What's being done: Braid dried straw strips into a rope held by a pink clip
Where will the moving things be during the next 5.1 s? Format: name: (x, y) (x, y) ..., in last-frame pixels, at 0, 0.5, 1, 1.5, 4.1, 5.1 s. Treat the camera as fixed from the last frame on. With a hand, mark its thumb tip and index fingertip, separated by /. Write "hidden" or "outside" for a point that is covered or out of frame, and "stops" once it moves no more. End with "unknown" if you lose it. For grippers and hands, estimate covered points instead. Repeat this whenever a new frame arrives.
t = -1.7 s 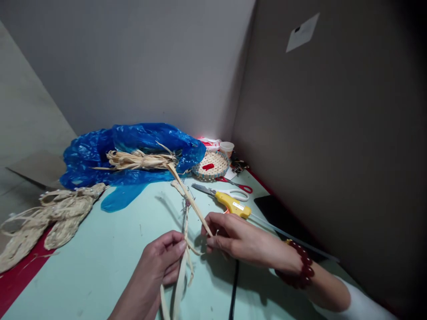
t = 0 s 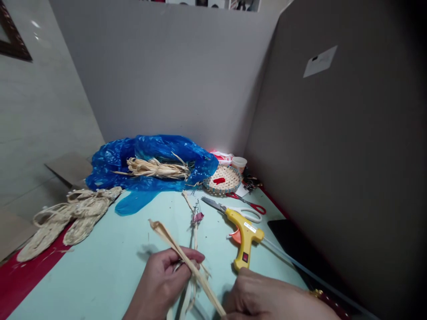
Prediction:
braided straw rope: (194, 249) (198, 247) (202, 240) (202, 242) (195, 249) (197, 253)
long dried straw strip: (189, 263) (196, 267) (210, 275) (215, 281) (258, 214) (285, 233)
left hand: (199, 258)/(201, 260) (199, 248)/(201, 273) (217, 268)/(216, 263) (211, 258)/(211, 259) (203, 257)/(197, 257) (204, 260)/(198, 260)
right hand: (227, 318)/outside (212, 270)/(223, 279) (203, 249)/(210, 261) (210, 252)/(217, 267) (282, 241)/(283, 256) (211, 250)/(209, 264)

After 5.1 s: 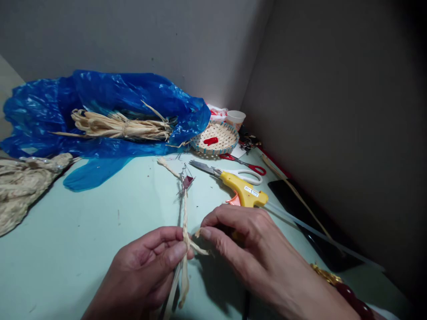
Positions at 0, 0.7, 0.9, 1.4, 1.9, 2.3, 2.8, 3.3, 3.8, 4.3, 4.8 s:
braided straw rope: (185, 231) (186, 233) (187, 234) (187, 237) (184, 247) (184, 244) (185, 231) (187, 232) stops
thin dried straw strip: hidden hidden hidden hidden (389, 202) (251, 257) (197, 240) (205, 230) (210, 235) (209, 232) (206, 234)
left hand: (196, 242)/(188, 236) (197, 246)/(186, 234) (200, 251)/(188, 237) (199, 243)/(194, 240) (198, 246)/(192, 249) (192, 241)/(191, 249) (196, 239)/(191, 242) (202, 238)/(192, 241) (202, 238)/(193, 239) (204, 238)/(197, 239) (206, 241)/(198, 251)
right hand: (205, 228)/(202, 246) (201, 247)/(200, 257) (201, 245)/(201, 259) (208, 231)/(210, 252) unknown

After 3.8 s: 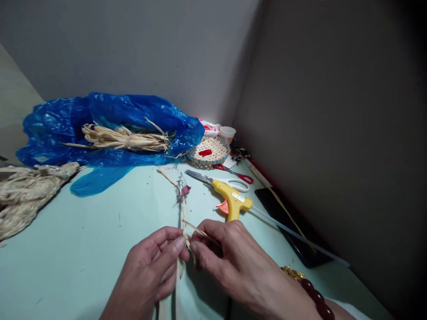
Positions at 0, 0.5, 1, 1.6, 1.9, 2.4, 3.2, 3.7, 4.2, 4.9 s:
thin dried straw strip: (200, 232) (199, 230) (197, 232) (198, 227) (202, 220) (193, 244) (189, 241) (185, 242) (186, 241) hidden
left hand: (193, 234)/(186, 238) (195, 234)/(189, 238) (197, 238)/(190, 248) (197, 238)/(189, 247) (196, 236)/(188, 250) (196, 239)/(189, 247) (192, 235)/(189, 244) (194, 237)/(188, 250) (192, 236)/(188, 244) (189, 247)/(178, 250)
right hand: (195, 242)/(201, 261) (198, 238)/(203, 261) (198, 236)/(200, 249) (199, 240)/(205, 255) (205, 229)/(209, 235) (198, 250)/(213, 279) (198, 245)/(197, 257) (195, 260)/(189, 266) (193, 249)/(191, 252) (194, 250)/(197, 269)

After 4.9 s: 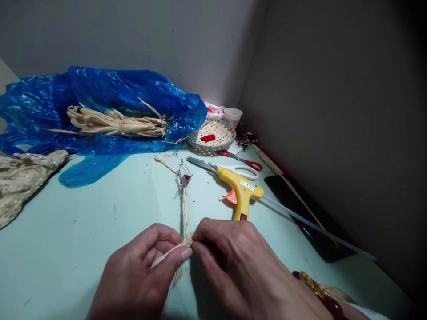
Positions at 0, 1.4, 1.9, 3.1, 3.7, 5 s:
braided straw rope: (185, 229) (189, 229) (189, 229) (188, 244) (183, 234) (182, 236)
left hand: (193, 242)/(181, 245) (194, 244)/(186, 262) (198, 247)/(192, 249) (195, 246)/(197, 246) (187, 242)/(182, 244) unknown
right hand: (199, 247)/(204, 269) (202, 244)/(206, 259) (200, 243)/(203, 256) (207, 246)/(200, 232) (181, 262)/(186, 264) (191, 249)/(190, 265)

